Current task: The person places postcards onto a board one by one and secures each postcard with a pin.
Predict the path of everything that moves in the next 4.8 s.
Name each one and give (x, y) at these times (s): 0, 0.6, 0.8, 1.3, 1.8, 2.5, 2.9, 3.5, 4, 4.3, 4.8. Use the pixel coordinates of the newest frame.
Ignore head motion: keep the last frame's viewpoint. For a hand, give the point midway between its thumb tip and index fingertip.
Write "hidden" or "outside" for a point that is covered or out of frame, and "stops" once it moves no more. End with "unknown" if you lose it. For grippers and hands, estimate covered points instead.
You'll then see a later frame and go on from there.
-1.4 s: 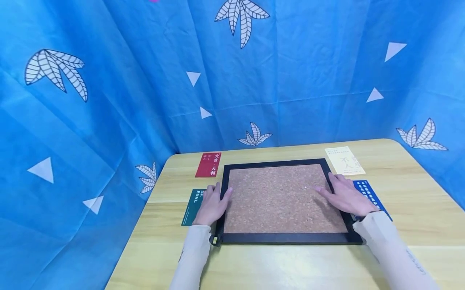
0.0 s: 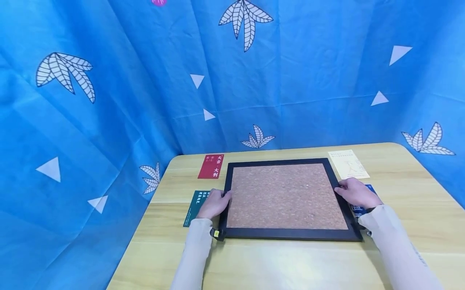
left hand: (226, 198) (225, 193) (224, 194) (220, 192) (191, 172) (193, 172) (199, 175) (201, 178) (201, 178) (198, 177) (196, 176)

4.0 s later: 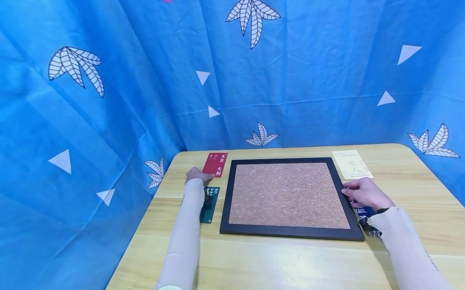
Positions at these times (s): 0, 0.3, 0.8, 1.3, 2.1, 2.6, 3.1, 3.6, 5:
red postcard: (215, 165) (214, 164) (213, 165) (212, 167) (214, 166) (219, 163) (231, 167) (241, 176) (248, 181)
left hand: (204, 175) (202, 174) (199, 173) (198, 171) (200, 167) (206, 166) (218, 170) (228, 178) (251, 194)

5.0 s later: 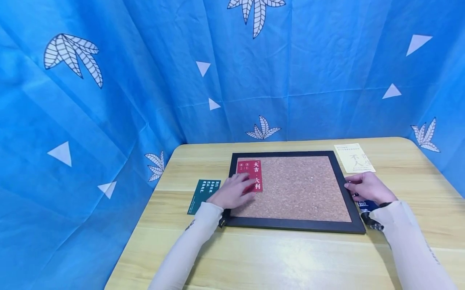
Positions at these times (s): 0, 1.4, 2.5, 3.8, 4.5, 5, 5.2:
left hand: (253, 188) (255, 192) (233, 183) (232, 184) stops
right hand: (344, 183) (344, 183) (344, 183) (341, 181) (357, 176) (370, 195) (376, 206)

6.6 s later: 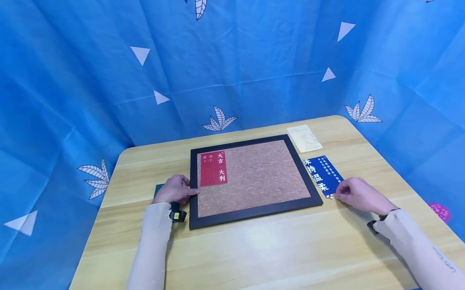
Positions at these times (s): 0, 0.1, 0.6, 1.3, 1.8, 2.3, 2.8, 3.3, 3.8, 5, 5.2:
small metal pin: (336, 196) (338, 194) (333, 184) (324, 175) (318, 171) (302, 161) (286, 155) (263, 146) (246, 145) (227, 147) (224, 150)
right hand: (334, 198) (336, 196) (331, 185) (323, 177) (320, 171) (304, 162) (286, 155) (264, 146) (242, 146) (226, 148) (222, 149)

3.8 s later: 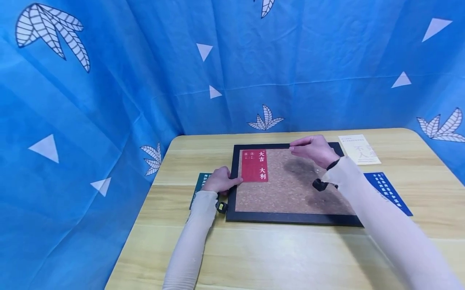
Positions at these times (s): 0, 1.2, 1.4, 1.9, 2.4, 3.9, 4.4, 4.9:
small metal pin: (291, 147) (271, 147) (266, 149) (264, 151) stops
right hand: (287, 147) (269, 148) (265, 148) (263, 149) (262, 150) (265, 152) (264, 153) (265, 156)

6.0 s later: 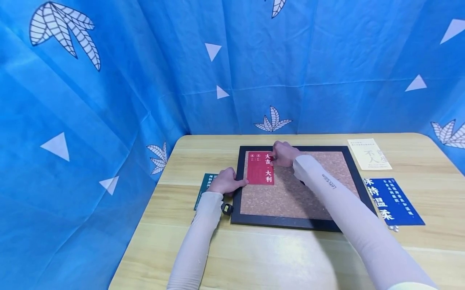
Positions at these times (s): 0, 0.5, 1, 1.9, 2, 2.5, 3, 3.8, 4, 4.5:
right hand: (270, 162) (271, 164) (270, 165) (270, 164) (270, 165) (271, 158) (289, 152) (341, 158) (359, 159) (391, 173)

